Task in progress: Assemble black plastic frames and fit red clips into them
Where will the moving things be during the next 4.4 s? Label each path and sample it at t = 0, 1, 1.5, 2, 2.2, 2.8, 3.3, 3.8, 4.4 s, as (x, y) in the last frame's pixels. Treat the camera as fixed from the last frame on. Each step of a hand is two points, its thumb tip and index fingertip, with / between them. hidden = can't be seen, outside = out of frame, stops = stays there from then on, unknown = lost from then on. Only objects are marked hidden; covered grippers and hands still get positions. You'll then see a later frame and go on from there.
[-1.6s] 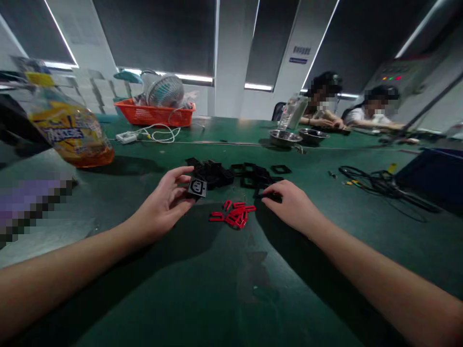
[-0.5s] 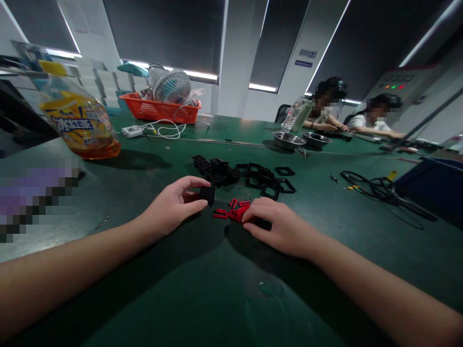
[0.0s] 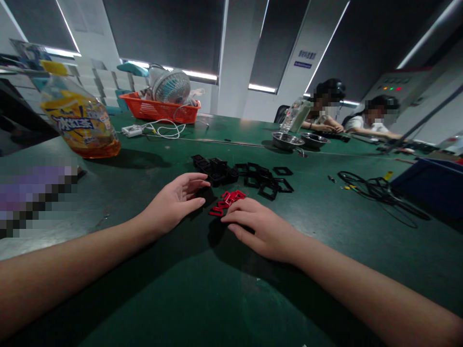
black plastic square housing: (205, 197) (223, 221) stops
left hand: (209, 200)/(208, 178) (216, 229)/(231, 197) (217, 229)/(229, 201) (216, 229)/(226, 208) (216, 229)/(222, 217) (217, 229)/(218, 221) stops
right hand: (230, 227)/(220, 225) (234, 229)/(228, 220) stops

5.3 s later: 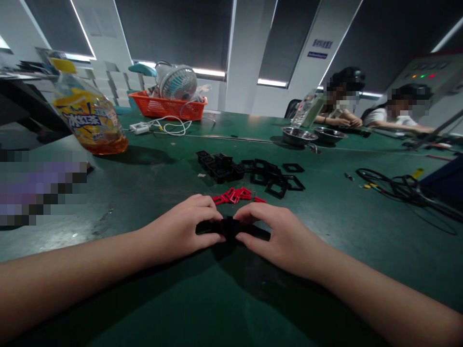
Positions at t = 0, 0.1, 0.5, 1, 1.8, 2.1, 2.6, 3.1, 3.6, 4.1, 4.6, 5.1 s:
right hand: (240, 235)/(234, 225) (241, 236)/(234, 227) (263, 197)/(260, 189) (268, 197)/(269, 190) (275, 198)/(282, 187) (277, 198)/(277, 185) (275, 199)/(278, 187) (269, 196)/(274, 189) (270, 198)/(272, 191) stops

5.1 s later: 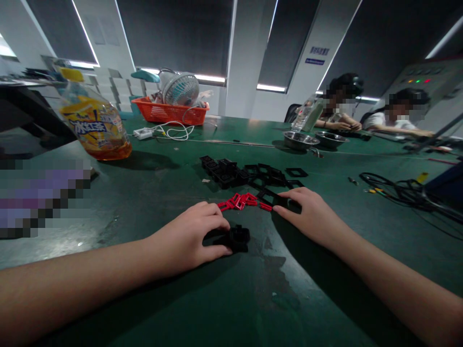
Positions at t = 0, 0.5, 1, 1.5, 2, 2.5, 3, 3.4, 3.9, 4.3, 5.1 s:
black rectangular plastic frame: (273, 199) (269, 201) (258, 220) (251, 194) (245, 210) (244, 219) (244, 223) (243, 228) (241, 231) (240, 233) (240, 235)
left hand: (226, 248)/(229, 235) (227, 248)/(229, 233) (227, 249)/(229, 235) (223, 214)/(226, 186) (223, 220)/(230, 190) (227, 227)/(229, 199) (229, 231)/(231, 206) (226, 236)/(233, 213) (226, 241)/(228, 217) (226, 245)/(227, 221) (228, 246)/(227, 224)
right hand: (274, 206)/(276, 197) (273, 208)/(273, 199) (264, 231)/(258, 213) (263, 207)/(259, 178) (261, 223)/(254, 192) (259, 233)/(254, 198) (257, 238)/(253, 212) (255, 244)/(254, 219) (253, 247)/(249, 222) (252, 249)/(248, 223) (252, 250)/(247, 225)

